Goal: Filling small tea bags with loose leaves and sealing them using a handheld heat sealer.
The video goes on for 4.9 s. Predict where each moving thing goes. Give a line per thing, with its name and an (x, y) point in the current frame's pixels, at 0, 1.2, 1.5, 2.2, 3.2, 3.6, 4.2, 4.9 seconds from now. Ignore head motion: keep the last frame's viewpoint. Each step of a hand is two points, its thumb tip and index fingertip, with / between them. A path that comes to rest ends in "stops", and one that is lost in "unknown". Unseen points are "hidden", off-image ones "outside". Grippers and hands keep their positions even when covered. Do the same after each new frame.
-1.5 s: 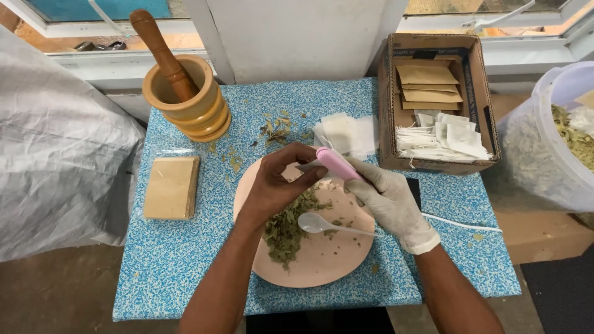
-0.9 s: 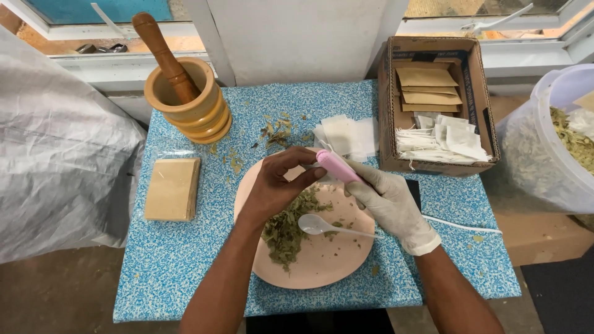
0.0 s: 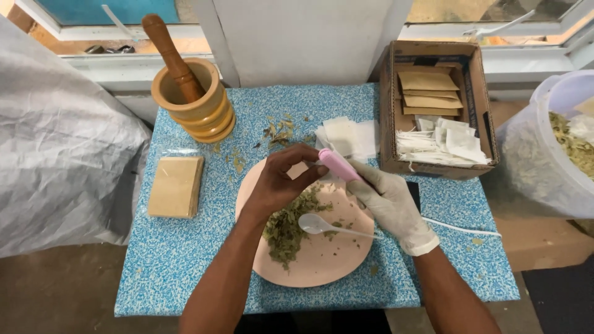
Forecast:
pink handheld heat sealer: (351, 176) (336, 176) (336, 178) (334, 177) (326, 176) (313, 179) (314, 185) (348, 198)
left hand: (323, 167)/(328, 162) (319, 166)/(324, 161) (320, 165)/(325, 160) (317, 164)/(321, 158) (314, 161)/(320, 156) (315, 162)/(321, 157) (308, 164)/(316, 159) (317, 167)/(323, 160)
right hand: (347, 180)/(345, 158) (340, 179)/(339, 155) (343, 177)/(339, 154) (342, 175)/(337, 152) (341, 172)/(336, 150) (338, 175)/(335, 150) (332, 181)/(331, 156) (343, 185)/(342, 161)

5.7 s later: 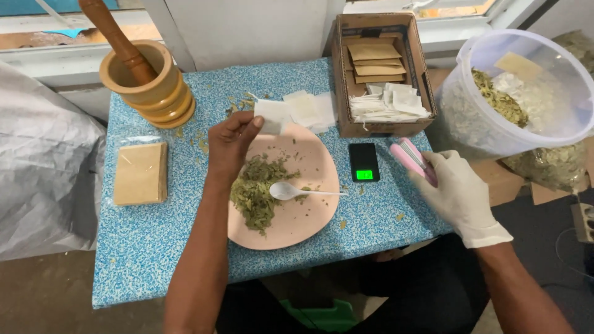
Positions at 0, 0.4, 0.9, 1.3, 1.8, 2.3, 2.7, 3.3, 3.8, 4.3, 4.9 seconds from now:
pink handheld heat sealer: (419, 167) (412, 170) (395, 165) stops
small white tea bag: (271, 117) (271, 117) (280, 122) (295, 136) (292, 133) (364, 90) (397, 95) stops
left hand: (260, 120)/(263, 119) (261, 123)/(262, 113) (266, 127)/(270, 119) (280, 142)/(286, 137) (278, 133)/(284, 129) (275, 129)/(280, 124) (239, 111)/(248, 112) (236, 131)/(248, 122) (238, 132)/(251, 124) (231, 125)/(244, 116) (239, 119)/(247, 110)
right hand: (411, 173)/(422, 156) (401, 179)/(418, 169) (402, 168)/(404, 158) (279, 145)/(263, 108) (300, 145)/(292, 113) (379, 83)/(379, 68) (394, 116)/(392, 112) (322, 151)/(321, 143) (318, 121)/(327, 129) (314, 113)/(314, 114) (308, 98)/(310, 93)

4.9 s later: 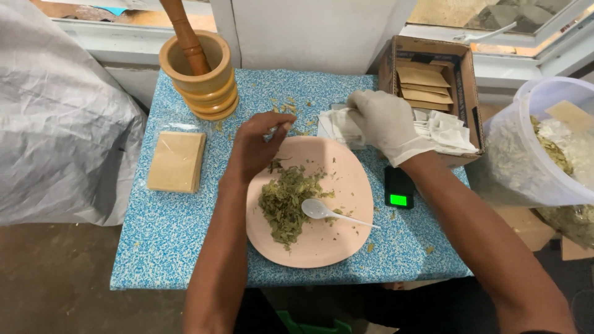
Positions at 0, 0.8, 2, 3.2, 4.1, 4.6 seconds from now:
small white tea bag: (346, 121) (347, 117) (325, 140) (321, 153) (294, 133) (271, 146)
white plastic spoon: (329, 212) (329, 212) (329, 212) (329, 212) (325, 206) (339, 172)
left hand: (286, 124)/(296, 117) (297, 131)/(307, 123) (314, 136)/(322, 128) (328, 162)/(333, 133) (301, 141)/(301, 127) (281, 152)/(278, 138)
right hand: (352, 113)/(355, 109) (356, 119)/(359, 112) (348, 141)/(340, 120) (331, 155)/(327, 149) (349, 209)/(340, 208) (351, 171)/(353, 173)

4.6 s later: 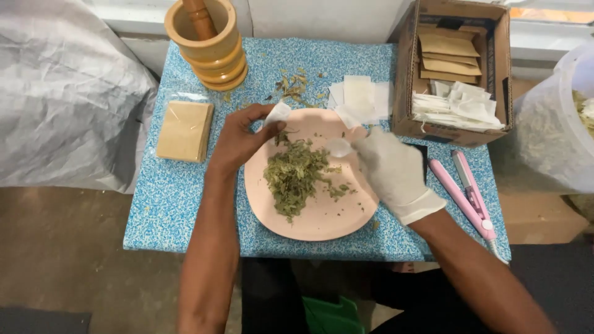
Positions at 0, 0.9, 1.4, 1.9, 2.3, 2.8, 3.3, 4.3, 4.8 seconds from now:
small white tea bag: (276, 117) (302, 137) (307, 145) (307, 139) (301, 125) (286, 117) (288, 119) (312, 143) (311, 146)
white plastic spoon: (347, 148) (356, 143) (346, 135) (333, 121) (355, 115) (327, 155) (330, 169) (355, 132) (339, 132)
left hand: (285, 124)/(283, 109) (312, 147)/(312, 123) (317, 156)/(321, 127) (319, 146)/(318, 111) (315, 136)/(306, 101) (300, 124)/(290, 92) (303, 129)/(293, 94) (325, 153)/(325, 118) (325, 155)/(325, 120)
right hand: (360, 147)/(362, 149) (375, 148)/(363, 139) (365, 133)/(359, 136) (369, 112)/(366, 130) (375, 123)/(373, 112) (345, 158)/(343, 153) (338, 168)/(335, 163) (379, 133)/(367, 128) (371, 116)/(368, 135)

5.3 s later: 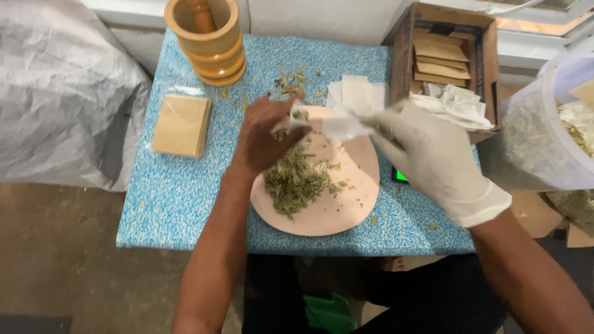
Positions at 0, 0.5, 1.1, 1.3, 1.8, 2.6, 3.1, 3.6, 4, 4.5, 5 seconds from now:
small white tea bag: (294, 119) (275, 106) (278, 108) (273, 106) (274, 107) (270, 103) (268, 103) (271, 107) (293, 122) (298, 124) (307, 134)
white plastic spoon: (353, 127) (299, 213) (339, 159) (315, 148) (322, 171) (301, 142) (285, 146) (314, 164) (380, 159) (339, 178) (365, 147)
pile of dried green leaves: (296, 181) (292, 177) (296, 173) (296, 173) (300, 176) (303, 180) (307, 181) (311, 183) (315, 183) (310, 183) (310, 185)
left hand: (309, 130)/(305, 97) (288, 116)/(275, 81) (288, 117)/(277, 83) (287, 114)/(273, 81) (287, 113)/(274, 80) (284, 112)/(268, 77) (282, 112)/(267, 78) (283, 114)/(270, 82) (308, 132)/(302, 98) (311, 136)/(307, 104) (317, 148)/(315, 114)
right hand: (373, 140)/(373, 131) (310, 213)/(306, 209) (355, 169)/(343, 161) (335, 148)/(320, 143) (349, 158)/(337, 164) (315, 140)/(309, 144) (301, 136)/(289, 141) (341, 149)/(330, 159) (412, 146)/(406, 163) (350, 171)/(343, 167) (384, 146)/(369, 142)

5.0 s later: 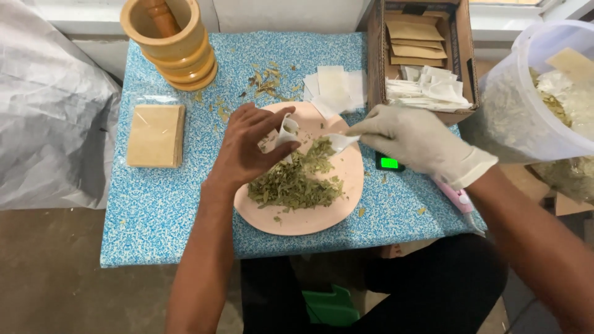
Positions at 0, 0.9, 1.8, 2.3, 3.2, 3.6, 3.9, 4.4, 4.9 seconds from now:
small white tea bag: (286, 134) (297, 145) (291, 132) (297, 137) (291, 131) (266, 118) (264, 116) (303, 130) (322, 149)
white plastic spoon: (344, 141) (329, 125) (318, 178) stops
left hand: (298, 147)/(292, 112) (310, 154)/(308, 120) (304, 141)/(295, 102) (309, 144)/(304, 110) (301, 140)/(295, 103) (282, 125)/(263, 86) (282, 125)/(262, 86) (315, 137)/(310, 98) (308, 143)/(309, 130)
right hand: (364, 139)/(349, 135) (363, 108)/(356, 116) (333, 179)/(334, 175) (317, 141)/(318, 132) (324, 102)/(330, 102) (293, 110)/(295, 108) (289, 109)/(289, 107) (316, 133)/(319, 126) (335, 135)/(328, 133)

